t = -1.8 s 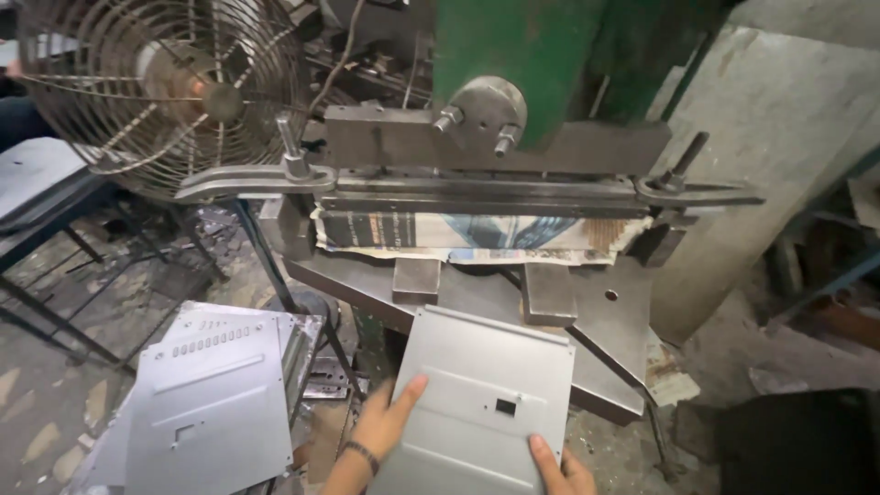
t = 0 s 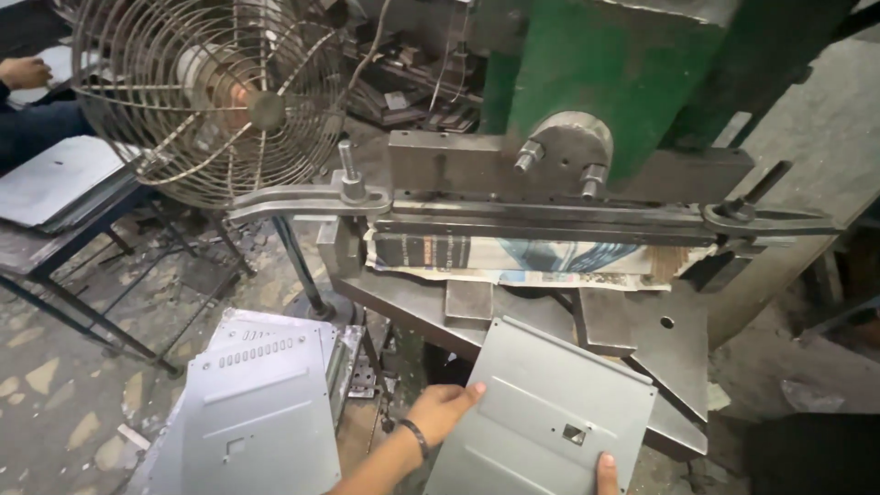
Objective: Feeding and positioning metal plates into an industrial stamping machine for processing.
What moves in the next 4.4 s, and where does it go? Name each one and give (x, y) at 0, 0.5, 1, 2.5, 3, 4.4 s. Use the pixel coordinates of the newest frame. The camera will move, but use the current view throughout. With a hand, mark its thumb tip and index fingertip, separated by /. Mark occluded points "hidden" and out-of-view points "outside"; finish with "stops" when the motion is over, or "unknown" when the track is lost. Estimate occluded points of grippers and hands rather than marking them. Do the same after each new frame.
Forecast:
grey vented metal plate: (539, 429) (540, 426) (541, 424) (542, 471) stops
grey vented metal plate: (259, 419) (247, 434) (266, 421) (584, 319) (495, 446) (587, 310)
left hand: (484, 389)/(477, 410) (255, 463)/(204, 462) outside/(229, 466) (491, 332)/(504, 330) (443, 343)/(446, 351) (492, 281)/(501, 288)

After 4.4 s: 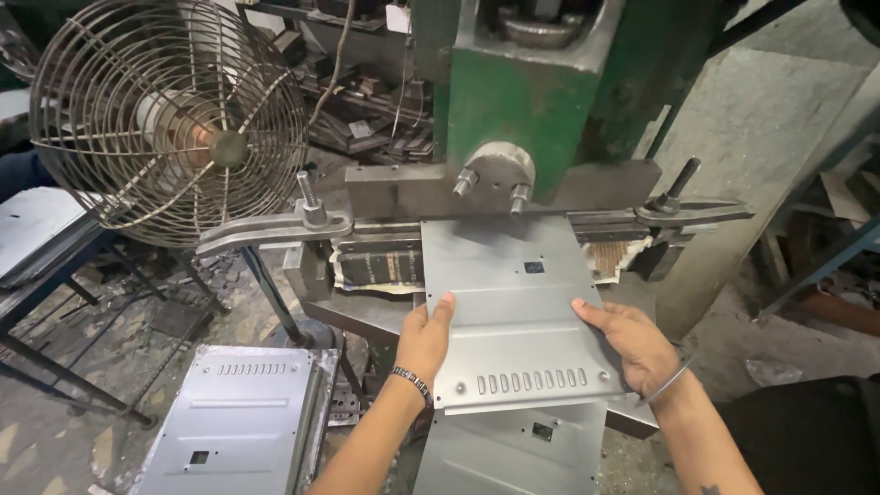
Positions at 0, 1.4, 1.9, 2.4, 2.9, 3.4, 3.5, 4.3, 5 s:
grey vented metal plate: (514, 309) (494, 436) stops
grey vented metal plate: (231, 429) (238, 433) (290, 418) (380, 392) (516, 314) (525, 310) (520, 311) (485, 392) (519, 311)
left hand: (448, 295)/(459, 301) (243, 345)/(225, 346) unknown

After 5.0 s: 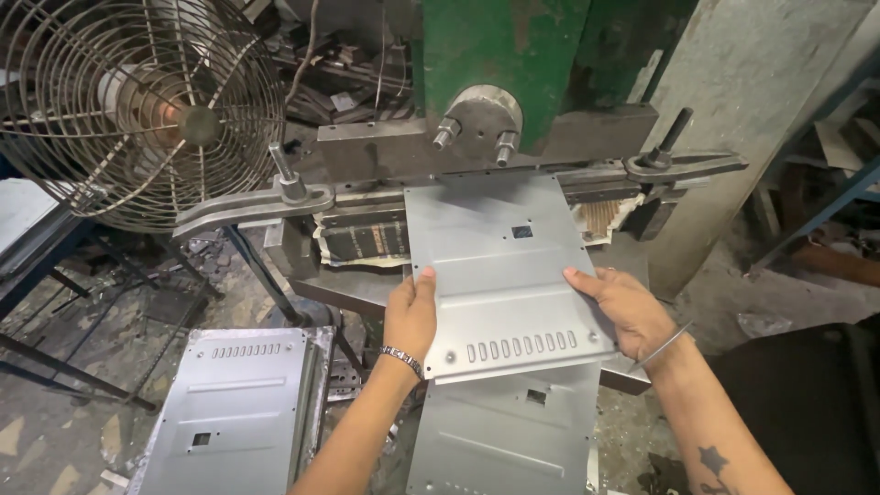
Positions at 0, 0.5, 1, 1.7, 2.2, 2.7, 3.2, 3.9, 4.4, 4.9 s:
grey vented metal plate: (505, 272) (503, 281) (502, 406) (509, 424) stops
grey vented metal plate: (234, 412) (234, 412) (234, 412) (227, 412) (261, 412) (294, 413) (520, 285) (524, 280) (528, 280) (465, 421)
left hand: (428, 270)/(438, 282) (428, 273)/(437, 274) (437, 403)/(409, 363) (303, 325)/(312, 331) unknown
right hand: (568, 273)/(556, 281) (575, 273)/(564, 280) (562, 438)/(616, 416) (592, 456)/(633, 451) unknown

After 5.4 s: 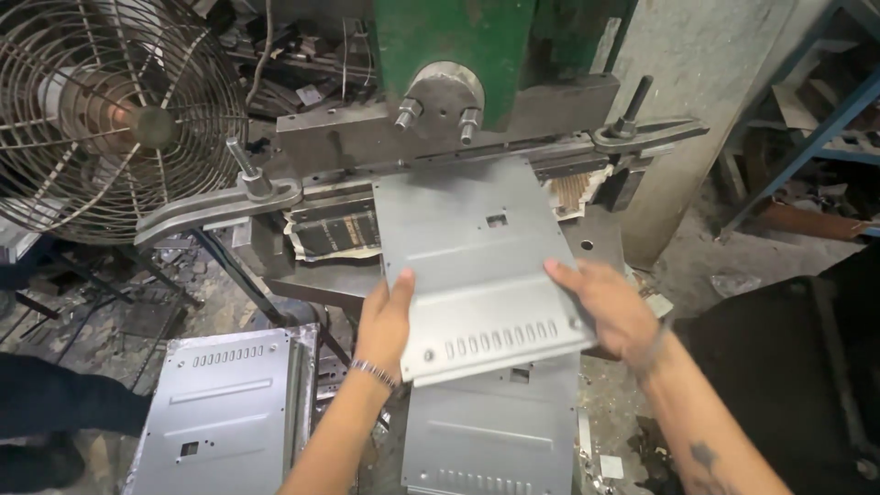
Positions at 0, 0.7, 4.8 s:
grey vented metal plate: (481, 268) (485, 258) (480, 410)
left hand: (410, 276)/(424, 276) (411, 256)/(421, 258) unknown
right hand: (552, 262)/(539, 275) (549, 249)/(539, 265) (585, 424)/(602, 398)

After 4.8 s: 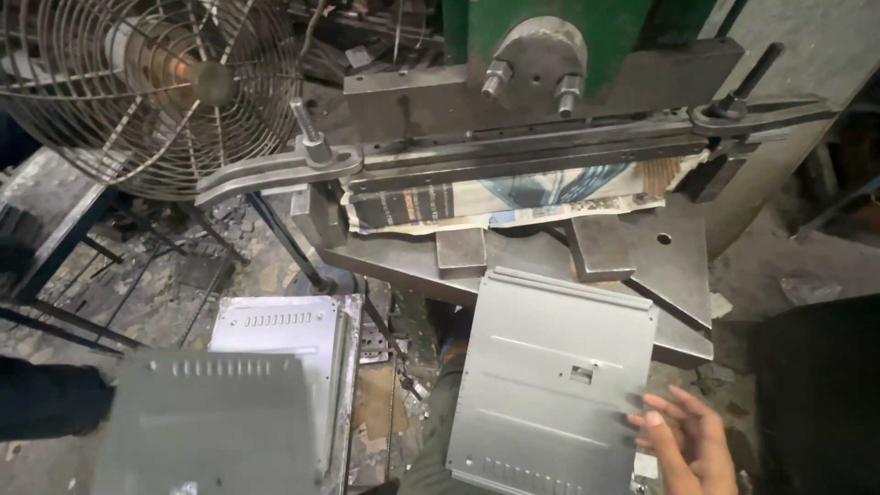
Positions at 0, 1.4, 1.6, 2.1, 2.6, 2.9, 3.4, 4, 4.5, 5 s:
grey vented metal plate: hidden hidden (538, 268) (574, 243) (576, 242) (575, 243) (551, 266) (569, 292) (569, 242) (569, 242)
right hand: (656, 424)/(676, 398) (633, 360)/(595, 354) (653, 260)/(602, 275) (644, 223)/(634, 231) (643, 221)/(633, 230) (642, 222)/(631, 231) (646, 296)/(689, 248) (627, 254)/(625, 246) (631, 204)/(647, 206) (633, 202)/(641, 208)

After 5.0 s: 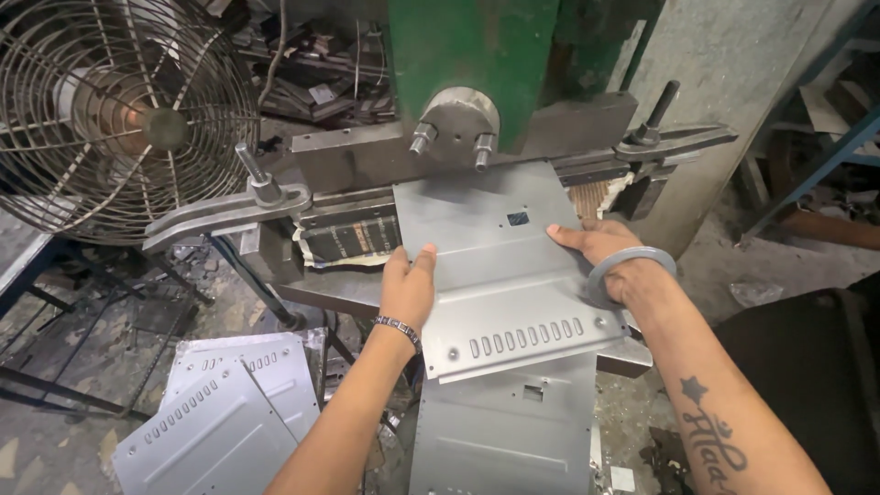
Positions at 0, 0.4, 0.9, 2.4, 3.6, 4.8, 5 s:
grey vented metal plate: (500, 268) (502, 279) (497, 412) (489, 411) (455, 458) stops
grey vented metal plate: (216, 450) (216, 450) (216, 450) (216, 450) (489, 269) (450, 331) (435, 349)
left hand: (429, 247)/(424, 267) (432, 280)/(428, 265) (429, 382)/(417, 376) (377, 354)/(352, 349) (413, 258)/(426, 267) (401, 389)/(406, 359) (386, 355)/(392, 332)
right hand: (552, 229)/(565, 233) (575, 261)/(576, 261) (552, 395)/(589, 378) (578, 395)/(608, 389) (551, 251)/(549, 259) (522, 335)/(538, 252) (485, 365)/(463, 321)

